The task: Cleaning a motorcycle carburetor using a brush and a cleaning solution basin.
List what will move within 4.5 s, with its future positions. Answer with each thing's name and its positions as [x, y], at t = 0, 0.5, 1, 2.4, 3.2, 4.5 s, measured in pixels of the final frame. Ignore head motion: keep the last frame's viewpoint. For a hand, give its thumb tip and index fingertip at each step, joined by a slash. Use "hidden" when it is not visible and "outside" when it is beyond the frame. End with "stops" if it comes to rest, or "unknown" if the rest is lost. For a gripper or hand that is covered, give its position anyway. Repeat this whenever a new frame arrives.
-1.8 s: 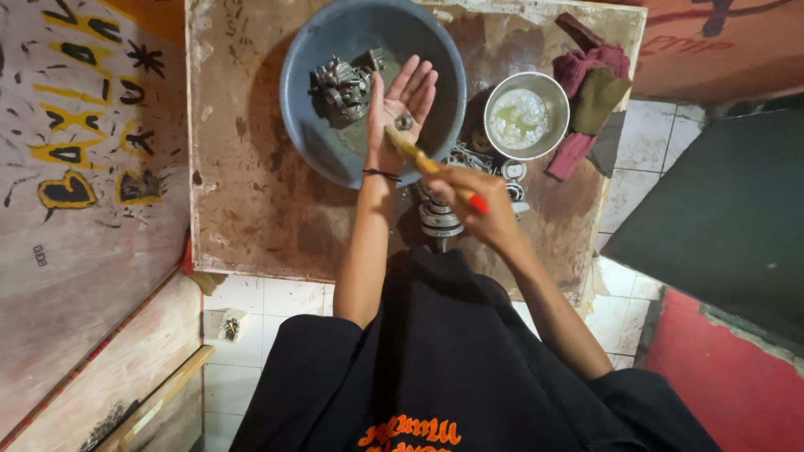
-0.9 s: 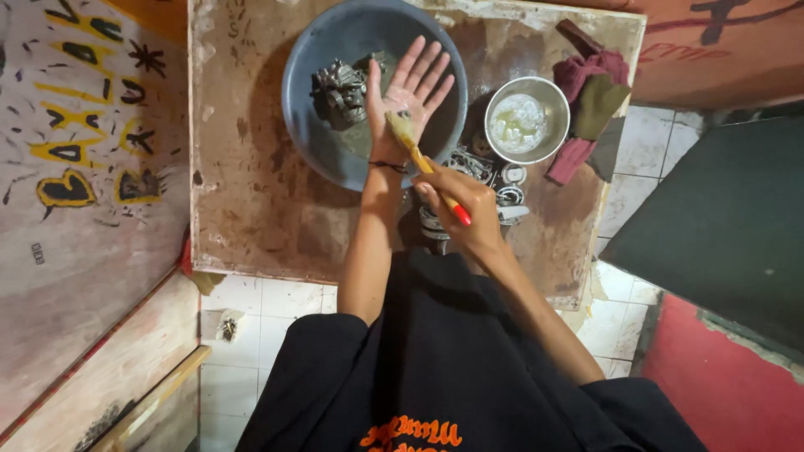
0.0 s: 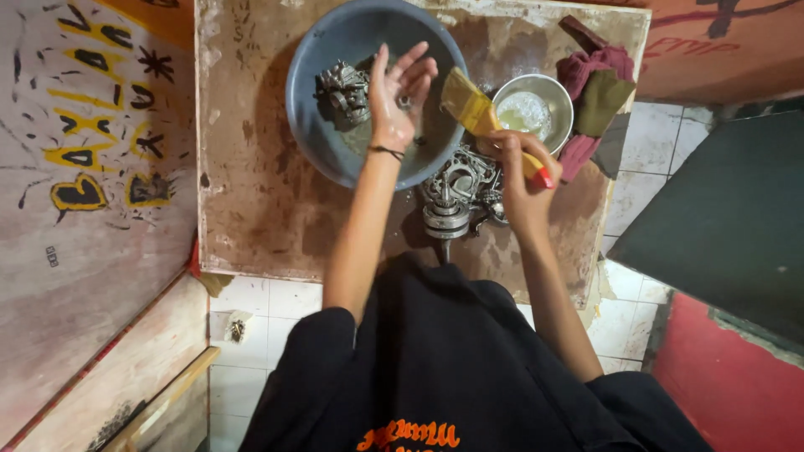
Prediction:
yellow paintbrush with red tip: [494, 128] [452, 133] [452, 132] [431, 145] [455, 134] [609, 182]
small metal ring: [404, 102] [396, 98] hidden hidden hidden [463, 127]
left hand: [390, 43]/[429, 52] [363, 56]/[408, 29] [368, 59]/[417, 35] [368, 63]/[412, 44] [370, 50]/[433, 25] [395, 40]/outside
right hand: [509, 138]/[494, 138] [459, 147]/[451, 143] [452, 153]/[451, 144] [434, 166]/[434, 157] [452, 157]/[452, 143] [639, 195]/[623, 189]

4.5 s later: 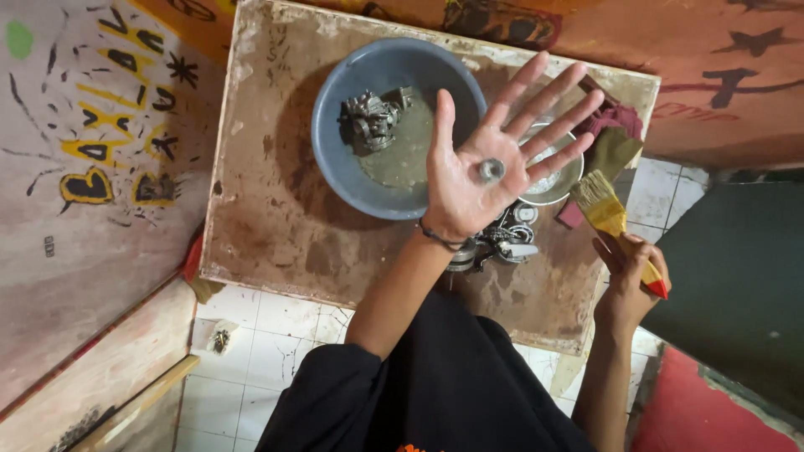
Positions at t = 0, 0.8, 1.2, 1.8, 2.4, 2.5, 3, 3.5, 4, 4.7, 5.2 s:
yellow paintbrush with red tip: [618, 231] [498, 216] [512, 229] [601, 247] [567, 216] [561, 218] [560, 214] [562, 206] [531, 179] [591, 191] [487, 197]
metal carburetor with intake pipe: [373, 121] [373, 121] [373, 121] [373, 121] [373, 121] [373, 121] [381, 107] [381, 110] [386, 140] [441, 154] [426, 152]
left hand: [437, 86]/[542, 56] [459, 89]/[520, 87] [474, 130]/[503, 140] [492, 227]/[494, 205] [363, 127]/[348, 123] [364, 123]/[353, 120] [407, 124]/[387, 113] [380, 126]/[367, 122] [380, 178]/[391, 152] [443, 194]/[421, 142] [451, 187]/[405, 144]
right hand: [647, 247]/[632, 240] [488, 244]/[492, 232] [516, 241]/[513, 236] [606, 248]/[597, 247] [573, 216]/[564, 216] [567, 218]/[558, 218] [566, 211]/[558, 213] [572, 201]/[563, 201] [526, 176]/[529, 177] [626, 208]/[607, 200] [489, 216]/[486, 209]

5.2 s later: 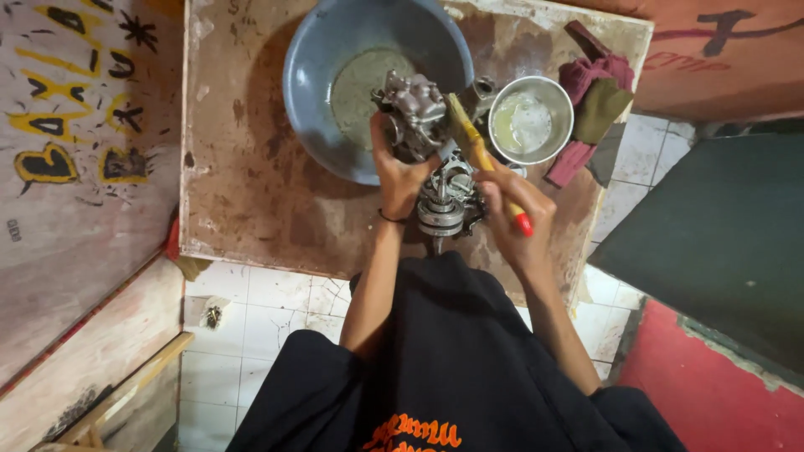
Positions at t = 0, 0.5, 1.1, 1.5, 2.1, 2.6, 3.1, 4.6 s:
yellow paintbrush with red tip: [485, 161] [495, 147] [492, 140] [486, 134] [512, 127] [531, 140] [480, 148] [491, 179]
metal carburetor with intake pipe: [418, 113] [419, 109] [415, 90] [425, 77] [432, 106] [432, 109] [444, 111] [430, 104]
left hand: [444, 151]/[392, 104] [440, 140]/[406, 111] [414, 119]/[410, 104] [418, 114]/[419, 102] [430, 134]/[429, 123] [435, 137]/[422, 115] [443, 145]/[418, 114] [435, 139]/[392, 99]
right hand: [487, 182]/[484, 174] [498, 166]/[494, 158] [491, 156]/[491, 148] [503, 158]/[488, 157] [545, 148]/[523, 149] [563, 161]/[540, 160] [481, 168]/[476, 168] [493, 192]/[493, 177]

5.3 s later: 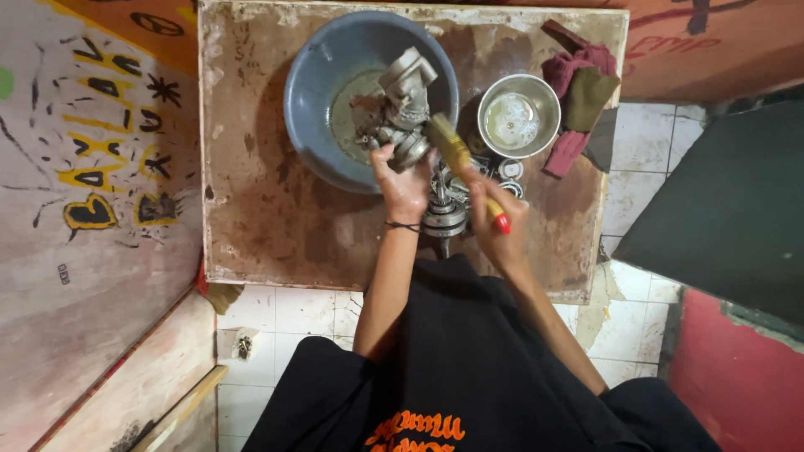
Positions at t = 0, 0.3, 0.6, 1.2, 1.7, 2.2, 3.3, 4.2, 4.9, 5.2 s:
yellow paintbrush with red tip: [467, 169] [437, 193] [473, 175] [537, 120] [536, 121] [485, 173] [501, 159] [455, 156] [545, 128] [549, 125]
metal carburetor with intake pipe: [401, 110] [397, 99] [400, 93] [422, 106] [412, 121] [405, 119] [416, 117] [439, 118] [414, 140] [420, 140]
left hand: [388, 148]/[395, 128] [385, 134]/[396, 113] [389, 128]/[400, 109] [412, 144]/[413, 123] [428, 161]/[379, 113] [425, 154]/[367, 112] [436, 154]/[380, 113] [426, 142]/[427, 87] [419, 179]/[392, 127] [421, 173]/[398, 124]
right hand: [476, 184]/[472, 169] [452, 208]/[444, 197] [486, 189]/[480, 182] [539, 150]/[528, 135] [536, 143]/[533, 129] [487, 194]/[482, 178] [508, 172]/[500, 161] [466, 166]/[459, 156] [548, 118]/[540, 121] [556, 121]/[549, 119]

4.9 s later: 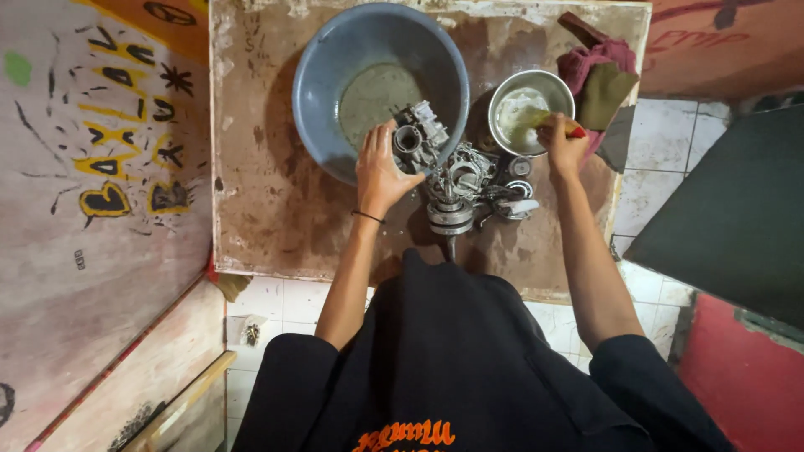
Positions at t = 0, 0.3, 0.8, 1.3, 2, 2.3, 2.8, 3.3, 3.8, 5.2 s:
yellow paintbrush with red tip: [553, 123] [556, 120] [464, 158] [479, 148] [497, 129] [514, 120] [514, 133] [522, 113] [472, 129] [502, 141]
metal carburetor with intake pipe: [417, 136] [423, 136] [432, 134] [429, 125] [420, 124] [427, 115] [421, 116] [425, 127] [374, 85] [397, 78]
left hand: [422, 174]/[395, 123] [424, 169]/[400, 119] [417, 160]/[421, 114] [420, 154]/[414, 110] [424, 147]/[400, 105] [419, 142]/[406, 101] [403, 147]/[404, 112] [431, 161]/[398, 111] [380, 124]/[363, 87] [373, 112]/[382, 79]
right hand: [556, 112]/[548, 116] [563, 116]/[556, 114] [471, 166]/[463, 156] [490, 154]/[486, 147] [529, 124]/[511, 122] [538, 119]/[521, 116] [543, 133]/[524, 129] [557, 116]/[538, 110] [470, 153]/[467, 135] [528, 145]/[510, 142]

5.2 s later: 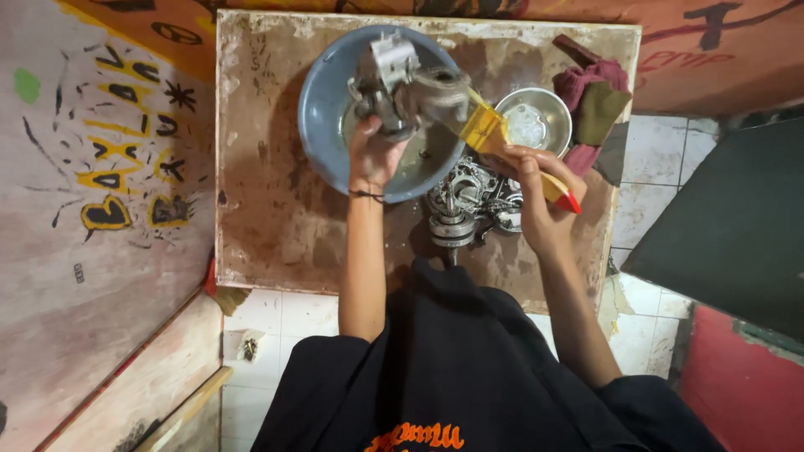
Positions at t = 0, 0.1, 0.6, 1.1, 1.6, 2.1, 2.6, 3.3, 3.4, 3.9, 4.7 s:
yellow paintbrush with red tip: [505, 149] [500, 148] [454, 166] [453, 140] [464, 142] [459, 137] [455, 131] [466, 146] [457, 153] [464, 146] [554, 138]
metal carburetor with intake pipe: [402, 88] [401, 87] [370, 107] [388, 101] [391, 95] [389, 99] [387, 107] [387, 123] [397, 112] [409, 115] [386, 135]
left hand: [378, 120]/[387, 88] [371, 119]/[384, 87] [330, 107]/[357, 85] [362, 111]/[390, 86] [358, 108]/[382, 88] [355, 121]/[373, 99] [378, 140]/[392, 137] [368, 127]/[381, 109] [372, 130]/[385, 112] [370, 121]/[393, 106] [353, 136]/[369, 124]
right hand: [530, 154]/[513, 151] [528, 158]/[507, 154] [469, 179]/[457, 174] [476, 146]/[460, 141] [480, 143]/[466, 138] [476, 143]/[462, 138] [485, 143]/[467, 135] [491, 136]/[478, 140] [496, 132]/[478, 142] [494, 128]/[480, 130] [562, 129]/[555, 134]

